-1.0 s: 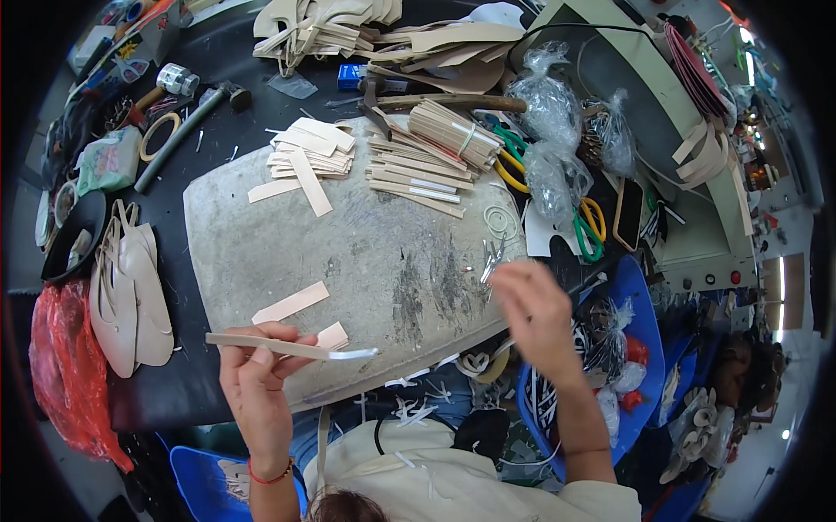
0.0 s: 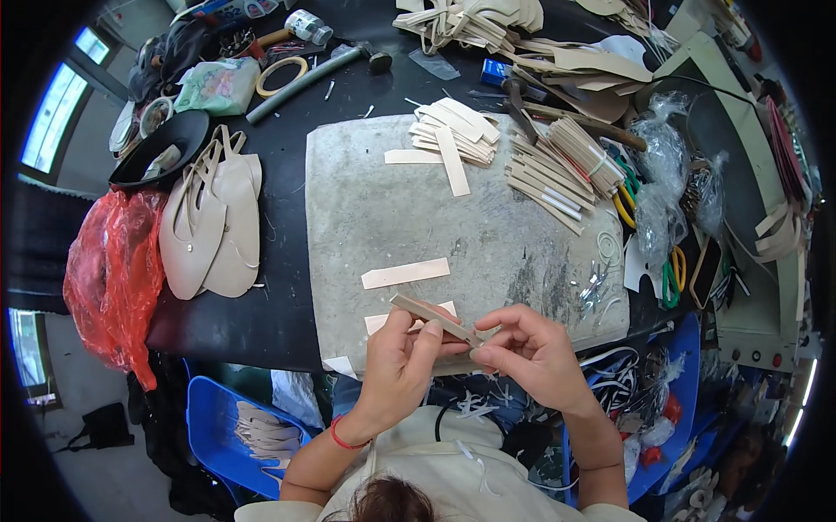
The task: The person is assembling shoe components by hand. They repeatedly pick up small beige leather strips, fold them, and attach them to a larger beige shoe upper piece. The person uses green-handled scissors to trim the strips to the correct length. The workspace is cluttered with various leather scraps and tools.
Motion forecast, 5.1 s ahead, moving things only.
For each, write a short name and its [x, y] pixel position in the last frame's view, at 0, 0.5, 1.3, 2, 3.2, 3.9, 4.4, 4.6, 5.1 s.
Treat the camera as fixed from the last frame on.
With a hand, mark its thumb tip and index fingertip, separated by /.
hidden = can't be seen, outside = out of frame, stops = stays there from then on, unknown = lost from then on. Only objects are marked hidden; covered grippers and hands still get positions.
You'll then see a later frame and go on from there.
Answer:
narrow beige leather strip: [435, 318] [410, 304] [437, 303] [477, 307] [403, 350] [419, 346] [435, 321] [434, 323] [421, 321]
beige leather shoe upper: [193, 235] [193, 235] [193, 235] [141, 244] [343, 346] [328, 348] [320, 342] [333, 352] [335, 352]
left hand: [432, 322]/[445, 313] [401, 305]/[417, 295] [386, 358]/[392, 335] [171, 222]/[164, 211] [376, 347]/[383, 325] [389, 349]/[395, 334] [388, 327]/[390, 323] [407, 328]/[396, 325] [408, 324]/[389, 318]
right hand: [479, 352]/[477, 328] [483, 383]/[484, 371] [421, 317]/[421, 295] [475, 322]/[466, 310] [408, 356]/[408, 344] [419, 351]/[433, 331] [463, 311]/[471, 283] [460, 307]/[468, 285] [515, 257]/[521, 240]

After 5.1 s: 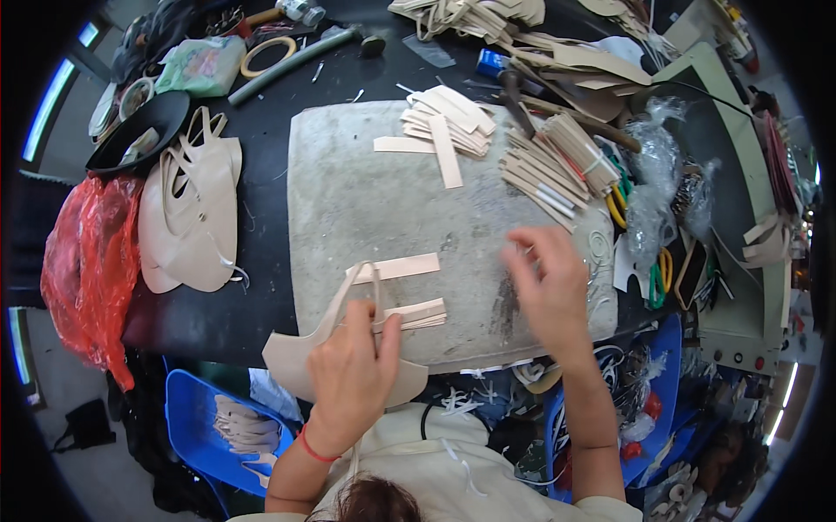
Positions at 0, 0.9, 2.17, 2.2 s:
narrow beige leather strip: [410, 317] [410, 292] stops
beige leather shoe upper: [320, 350] [308, 330] stops
narrow beige leather strip: hidden [558, 191] [429, 347] [427, 350]
left hand: [397, 320]/[377, 314] [408, 339]/[393, 310] [442, 349]/[443, 342] [441, 352]/[442, 345]
right hand: [510, 254]/[517, 237] [555, 213]/[552, 200] [464, 348]/[465, 330] [461, 350]/[464, 332]

